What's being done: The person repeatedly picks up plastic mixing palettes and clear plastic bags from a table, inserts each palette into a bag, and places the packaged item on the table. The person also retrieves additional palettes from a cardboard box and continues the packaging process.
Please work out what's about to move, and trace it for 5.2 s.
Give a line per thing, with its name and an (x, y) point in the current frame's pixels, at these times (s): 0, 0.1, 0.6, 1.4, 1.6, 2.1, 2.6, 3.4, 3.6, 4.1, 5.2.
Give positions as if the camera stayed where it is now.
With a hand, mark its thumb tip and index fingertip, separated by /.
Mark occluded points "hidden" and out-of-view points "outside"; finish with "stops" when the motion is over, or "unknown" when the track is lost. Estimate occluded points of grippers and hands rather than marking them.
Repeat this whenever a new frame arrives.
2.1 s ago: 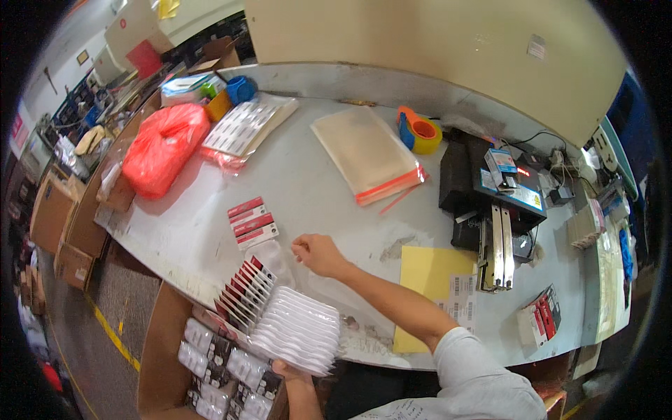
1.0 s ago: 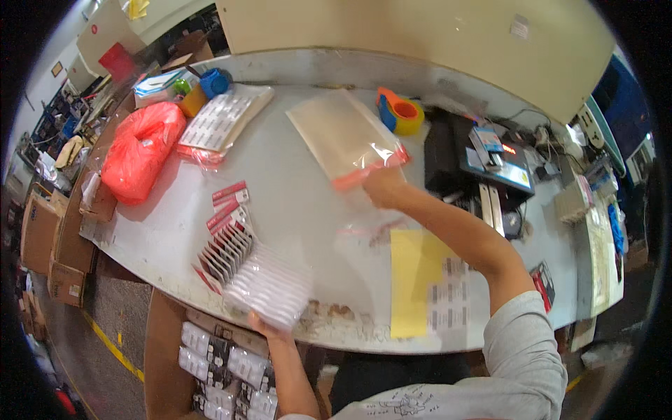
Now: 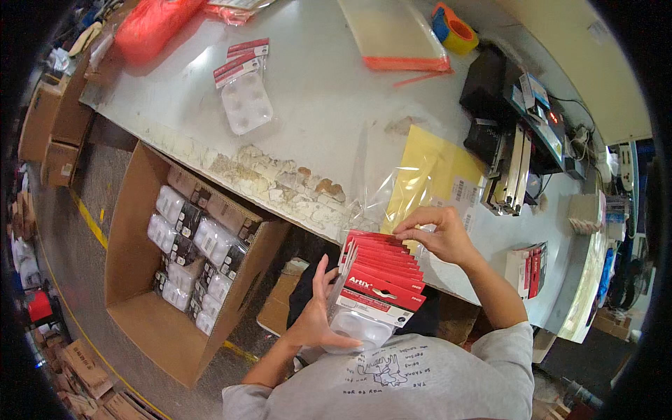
stack of palettes with red header cards: (372, 302) (376, 302) (382, 300) (367, 288) (367, 284) (345, 274) (343, 283) (341, 286) (340, 287) (332, 293) (367, 302)
clear plastic bag: (391, 189) (390, 186) (372, 188) (389, 181) (388, 171) (338, 181) (362, 198) (364, 210) (356, 218) (343, 237) (388, 271)
left hand: (362, 343)/(322, 256) (362, 346)/(323, 257) (363, 347)/(328, 256) (373, 338)/(353, 277) (369, 333)/(348, 276) (352, 325)/(331, 277) (343, 327)/(316, 277) (351, 325)/(307, 268) (347, 327)/(307, 272) (340, 340)/(296, 287) (357, 358)/(329, 300)
right hand: (399, 236)/(397, 229) (400, 239)/(398, 231) (395, 253)/(394, 249) (370, 251)/(374, 245) (355, 273)/(358, 261) (372, 284)/(359, 269) (396, 245)/(399, 237) (391, 267)/(396, 268) (384, 268)/(394, 264) (381, 291)/(384, 282) (369, 325)/(365, 292)

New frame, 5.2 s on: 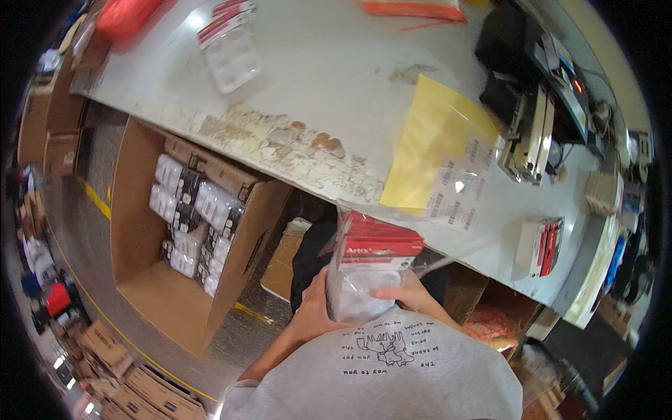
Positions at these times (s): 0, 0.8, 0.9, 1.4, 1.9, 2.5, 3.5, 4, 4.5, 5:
stack of palettes with red header cards: (371, 268) (507, 214) (517, 205) (489, 176) (474, 168) (447, 138) (380, 142) (335, 116) (358, 123) (358, 123)
clear plastic bag: (394, 236) (589, 238) (601, 236) (590, 191) (563, 133) (515, 84) (376, 138) (334, 137) (359, 146) (361, 146)
left hand: (359, 327)/(332, 263) (446, 276)/(401, 162) (441, 279)/(413, 159) (432, 254)/(379, 148) (408, 245)/(375, 147) (405, 221)/(356, 138) (332, 199)/(329, 154) (306, 160)/(325, 151) (337, 234)/(314, 226) (318, 228)/(314, 230)
right hand: (371, 294)/(369, 256) (492, 257)/(487, 182) (488, 256)/(492, 183) (497, 221)/(497, 157) (468, 236)/(466, 155) (416, 202)/(421, 147) (358, 185)/(366, 144) (343, 217)/(344, 198) (380, 275)/(380, 273) (327, 246)/(331, 240)

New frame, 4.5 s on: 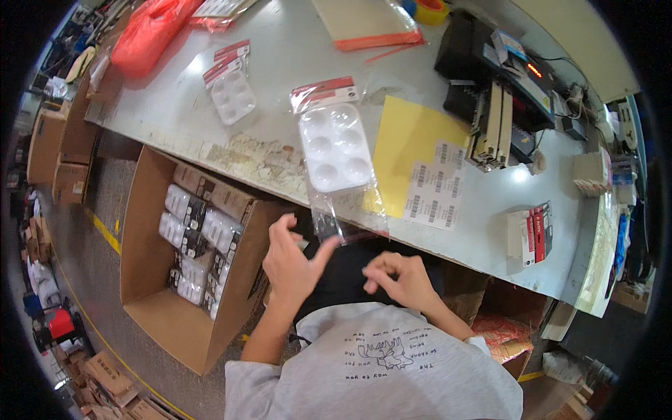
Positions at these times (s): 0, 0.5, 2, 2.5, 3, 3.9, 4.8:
stack of palettes with red header cards: (333, 139) (333, 139) (341, 286) (359, 295) (355, 273) (304, 155) (304, 132)
clear plastic bag: (338, 160) (340, 160) (339, 292) (360, 296) (356, 273) (310, 157) (306, 133)
yellow barcode label sheet: (418, 163) (418, 163) (418, 163) (418, 163) (418, 163) (418, 163) (400, 233)
left hand: (325, 238)/(305, 231) (310, 235)/(307, 238) (229, 288)/(245, 267) (279, 315)/(290, 304) (308, 263)/(307, 273) (357, 164)/(344, 130) (377, 260)/(380, 253)
right hand: (369, 274)/(370, 273) (317, 249)/(321, 244) (441, 240)/(437, 238) (441, 267)/(431, 269) (408, 250)/(401, 254) (316, 241)/(312, 210) (400, 251)/(395, 232)

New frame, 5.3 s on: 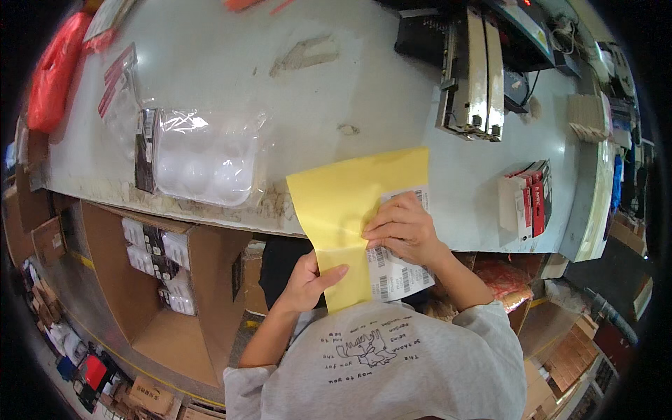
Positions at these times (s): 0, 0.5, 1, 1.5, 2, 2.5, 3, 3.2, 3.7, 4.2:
stack of palettes with red header cards: (197, 155) (197, 155) (197, 155) (198, 137) (192, 140) (164, 306) (194, 270) (190, 278) hidden hidden
clear plastic bag: (202, 155) (202, 155) (202, 155) (192, 140) (183, 147) (165, 305) (194, 270) (190, 278) hidden hidden
yellow barcode label sheet: (362, 226) (385, 154) (355, 147) (355, 147) (355, 147) (355, 147) (355, 147) (357, 151) (405, 154) (476, 156)
white barcode sticker: (373, 229) (447, 221) (216, 150) (220, 156) (215, 180) hidden hidden hidden hidden hidden
left hand: (344, 268)/(348, 252) (339, 171)/(321, 153) (257, 205)/(169, 209) (263, 183)/(191, 164) (201, 198)/(198, 186) (180, 319)/(156, 306) (208, 267)/(208, 260) (195, 272)/(194, 259) (349, 192)/(368, 151) (425, 270)/(432, 236)
right hand: (373, 246)/(369, 235) (451, 218)/(461, 219) (209, 118)/(218, 116) (224, 125)/(233, 119) (219, 158)/(217, 124) (240, 206)/(219, 196) (321, 216)/(307, 206) (357, 214)/(361, 173) (362, 203)/(390, 171) (471, 182)/(488, 169)

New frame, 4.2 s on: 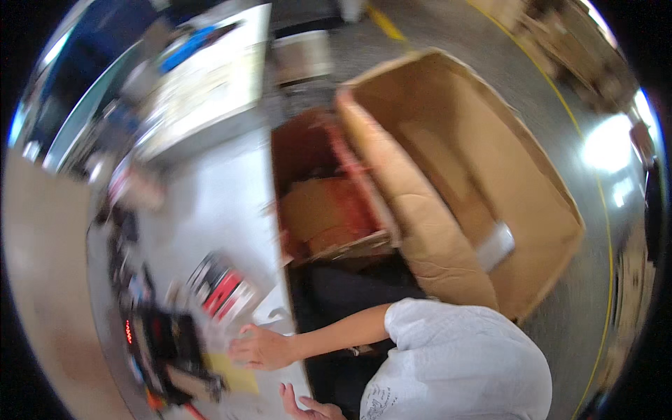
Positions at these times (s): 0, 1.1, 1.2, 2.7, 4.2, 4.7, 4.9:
stack of white palettes in clear sleeves: hidden (449, 278) (450, 279) (453, 278) (508, 226) (420, 334) (375, 387)
left hand: (307, 391)/(289, 383) (428, 178)/(414, 162) (429, 177)/(414, 162) (422, 184)/(410, 169) (444, 174)/(426, 156) (363, 360)/(373, 309) (338, 405)/(336, 363)
right hand: (249, 356)/(235, 346) (432, 293)/(450, 278) (433, 294)/(451, 279) (439, 288)/(451, 278) (487, 231)/(477, 224) (456, 293)/(392, 294) (398, 373)/(350, 381)

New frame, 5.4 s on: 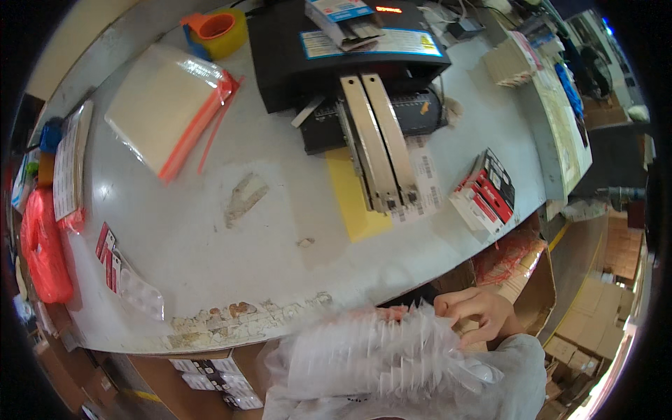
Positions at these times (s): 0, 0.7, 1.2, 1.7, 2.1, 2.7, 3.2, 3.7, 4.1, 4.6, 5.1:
stack of white palettes in clear sleeves: (373, 359) (386, 316) (378, 283) (378, 275) (386, 279) (394, 307) (334, 305) (368, 282) (375, 288) (373, 289) (394, 291)
smaller stack of white palettes in clear sleeves: hidden hidden hidden hidden hidden (421, 248) (420, 243) (438, 256) (424, 264) (424, 262) (437, 266)
left hand: (325, 335)/(354, 304) (329, 332)/(347, 292) (346, 322)/(348, 275) (350, 317)/(351, 265) (378, 328)/(367, 269) (405, 342)/(377, 289) (335, 333)/(311, 292) (371, 290)/(312, 267) (372, 297)/(341, 275) (382, 300)/(345, 278) (358, 272)/(342, 273)
right hand: (468, 362)/(438, 336) (457, 292)/(430, 260) (410, 277)/(425, 221) (410, 282)/(425, 217) (412, 264)/(426, 207) (417, 268)/(443, 219) (427, 265)/(435, 209) (445, 264)/(439, 227) (427, 279)/(432, 236) (425, 287)/(440, 229) (442, 103)/(441, 98)

